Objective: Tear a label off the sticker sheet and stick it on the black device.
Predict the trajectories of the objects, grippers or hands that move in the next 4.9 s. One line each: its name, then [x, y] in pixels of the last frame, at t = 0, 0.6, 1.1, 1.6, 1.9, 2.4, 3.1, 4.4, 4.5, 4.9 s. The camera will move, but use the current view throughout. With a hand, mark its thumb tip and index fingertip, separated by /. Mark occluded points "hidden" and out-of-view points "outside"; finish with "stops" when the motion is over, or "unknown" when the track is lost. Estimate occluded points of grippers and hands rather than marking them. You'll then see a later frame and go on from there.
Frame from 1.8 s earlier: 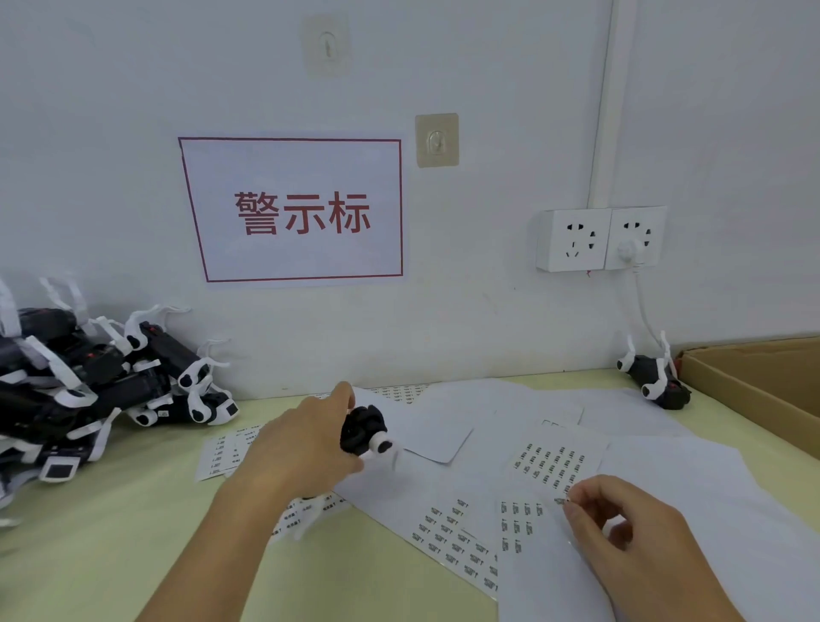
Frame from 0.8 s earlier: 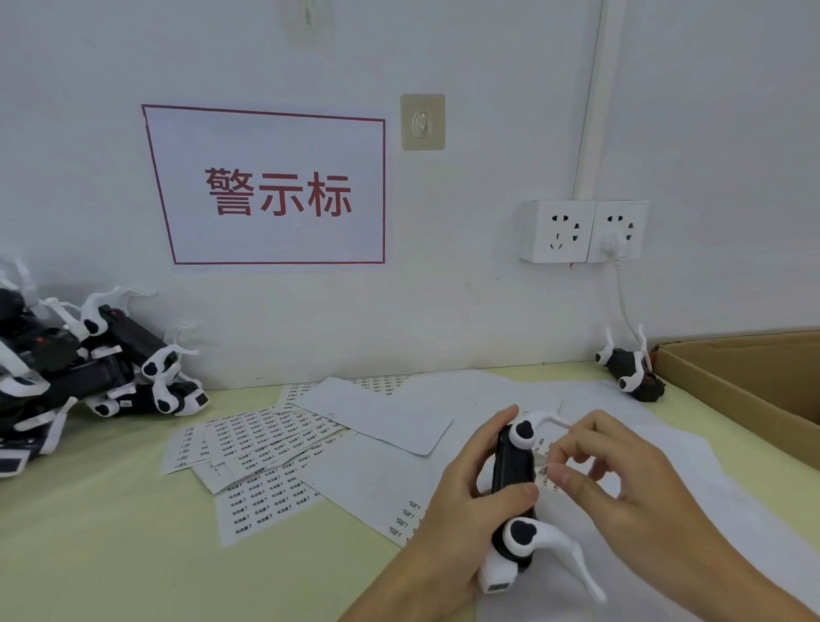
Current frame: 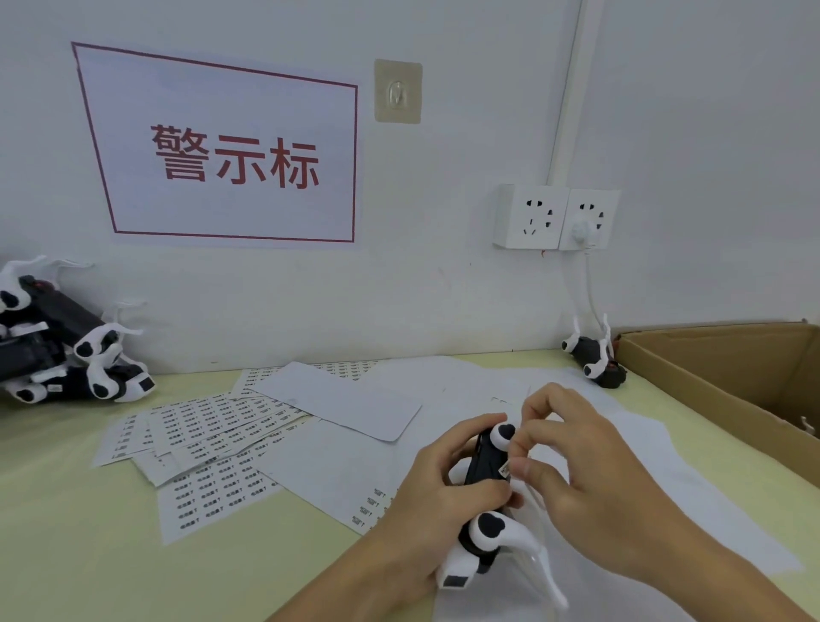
left hand: [510, 492]/[518, 421] [511, 487]/[520, 423] [509, 480]/[520, 424] [512, 467]/[516, 422] [507, 465]/[516, 424] [509, 471]/[516, 421] [507, 478]/[525, 425] [512, 476]/[522, 423] [515, 470]/[519, 421] [508, 466]/[519, 425]
right hand: [508, 461]/[514, 482] [514, 464]/[515, 475] [517, 461]/[517, 469] [519, 463]/[517, 469] [519, 465]/[518, 468] [518, 471]/[519, 465] [520, 470]/[529, 465] [509, 463]/[515, 477] [510, 463]/[516, 477] [509, 460]/[509, 469]

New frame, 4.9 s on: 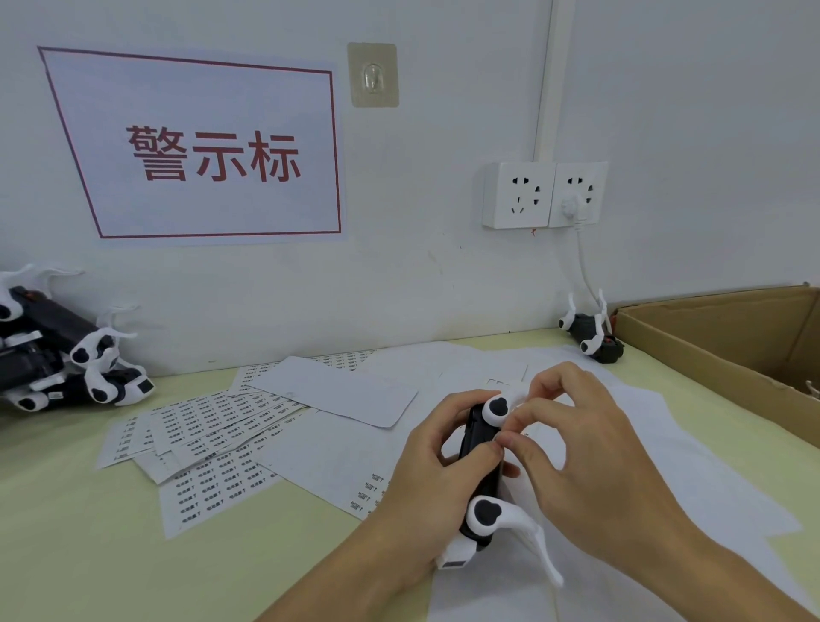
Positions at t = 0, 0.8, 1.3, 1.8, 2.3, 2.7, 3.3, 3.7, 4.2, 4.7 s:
black device with white legs: [480, 467] [481, 471] [471, 464] [462, 462] [459, 460] [454, 459] [472, 469] [477, 468] [477, 466] [481, 417]
small white label: hidden [495, 439] [485, 432] [478, 430] [471, 427] [478, 431] [490, 436] [492, 437] [495, 437] [504, 399]
left hand: [500, 443]/[509, 403] [495, 446]/[510, 400] [482, 450]/[503, 396] [482, 448]/[493, 399] [472, 441]/[486, 388] [471, 437]/[479, 389] [477, 449]/[485, 408] [504, 440]/[486, 399] [493, 429]/[492, 400] [434, 399]/[459, 400]
right hand: [501, 438]/[500, 446] [508, 427]/[509, 433] [547, 443]/[485, 422] [530, 454]/[475, 427] [540, 466]/[469, 412] [531, 468]/[453, 426] [495, 421]/[490, 386] [496, 421]/[497, 408] [518, 398]/[493, 400] [539, 380]/[515, 384]

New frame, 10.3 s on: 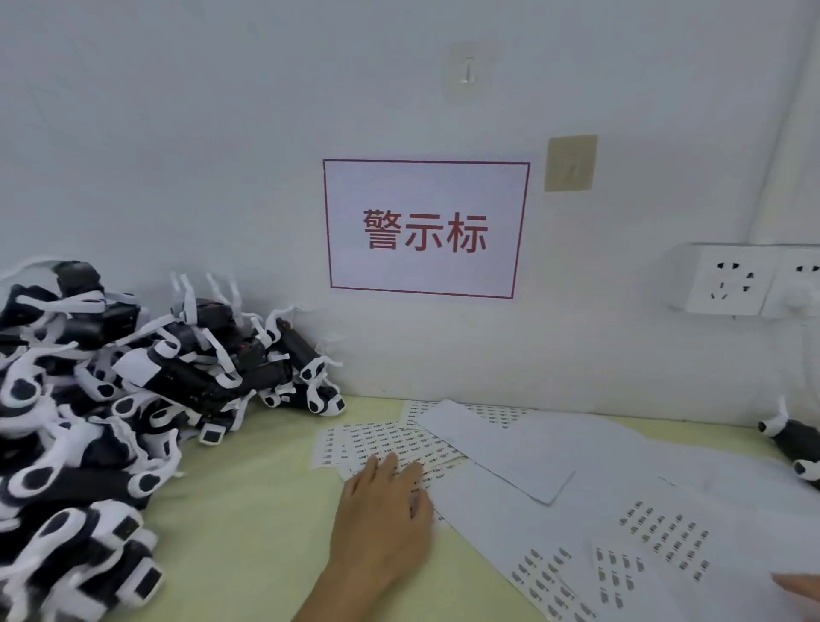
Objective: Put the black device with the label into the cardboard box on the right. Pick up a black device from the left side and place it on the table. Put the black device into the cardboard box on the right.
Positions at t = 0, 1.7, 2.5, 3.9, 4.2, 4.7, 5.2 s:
black device with white legs: [297, 396] [365, 380] [433, 429] [622, 514] [614, 517] [638, 525] [639, 520]
left hand: [420, 483]/[422, 451] [396, 447]/[393, 419] [453, 433]/[450, 453] [561, 501]/[555, 469] [558, 505]/[570, 488] [577, 531]/[576, 551] [581, 530]/[582, 530]
right hand: outside [371, 352]/[392, 349] [424, 392]/[454, 355] [663, 553]/[636, 511] [659, 563]/[641, 519] [680, 577]/[679, 524] [682, 540]/[685, 518]

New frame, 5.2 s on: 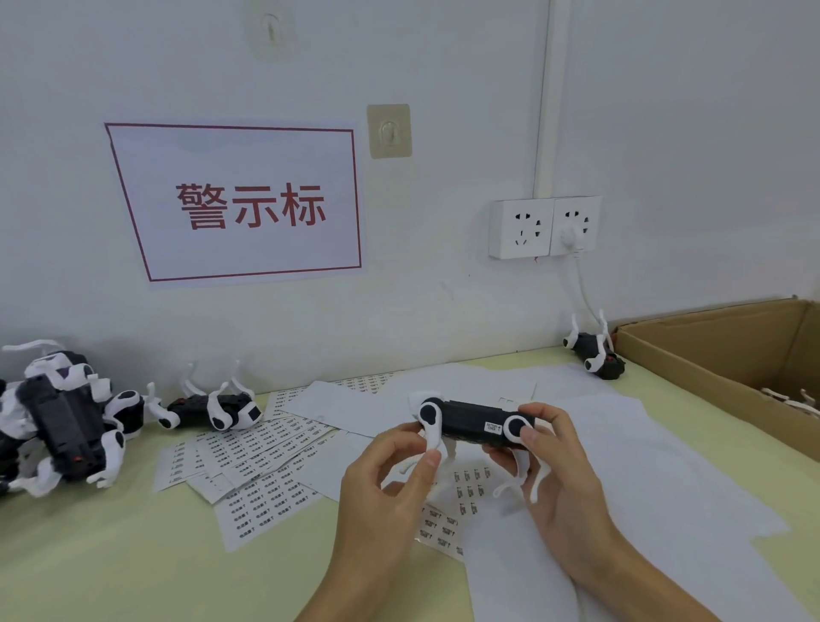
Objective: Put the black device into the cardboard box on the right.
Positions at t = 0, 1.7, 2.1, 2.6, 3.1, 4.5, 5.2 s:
black device with white legs: [474, 423] [613, 385] outside outside outside hidden hidden
left hand: [437, 452]/[437, 451] [498, 368]/[531, 355] outside outside outside [587, 447]/[583, 399] [444, 485]/[435, 457]
right hand: [509, 432]/[513, 416] [633, 388]/[591, 396] outside outside outside [694, 399]/[658, 388] [458, 462]/[455, 452]

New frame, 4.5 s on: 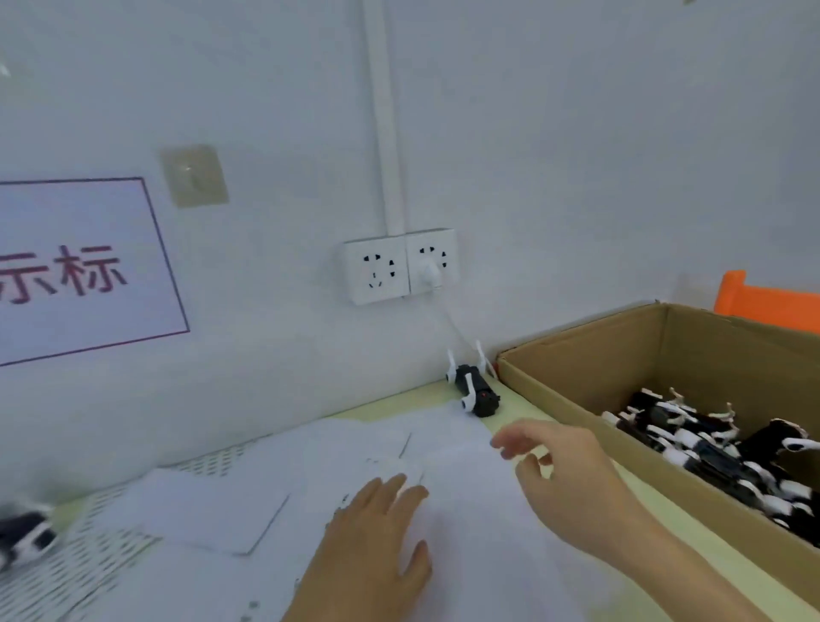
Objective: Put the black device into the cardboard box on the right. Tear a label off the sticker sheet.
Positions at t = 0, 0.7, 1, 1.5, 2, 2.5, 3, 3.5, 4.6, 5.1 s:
left hand: [429, 526]/[431, 464] [254, 615]/[254, 572] [237, 619]/[227, 619] outside outside outside outside outside outside outside
right hand: [528, 457]/[489, 453] [276, 579]/[279, 561] [268, 604]/[263, 588] outside outside outside outside outside outside [222, 620]/[237, 564]

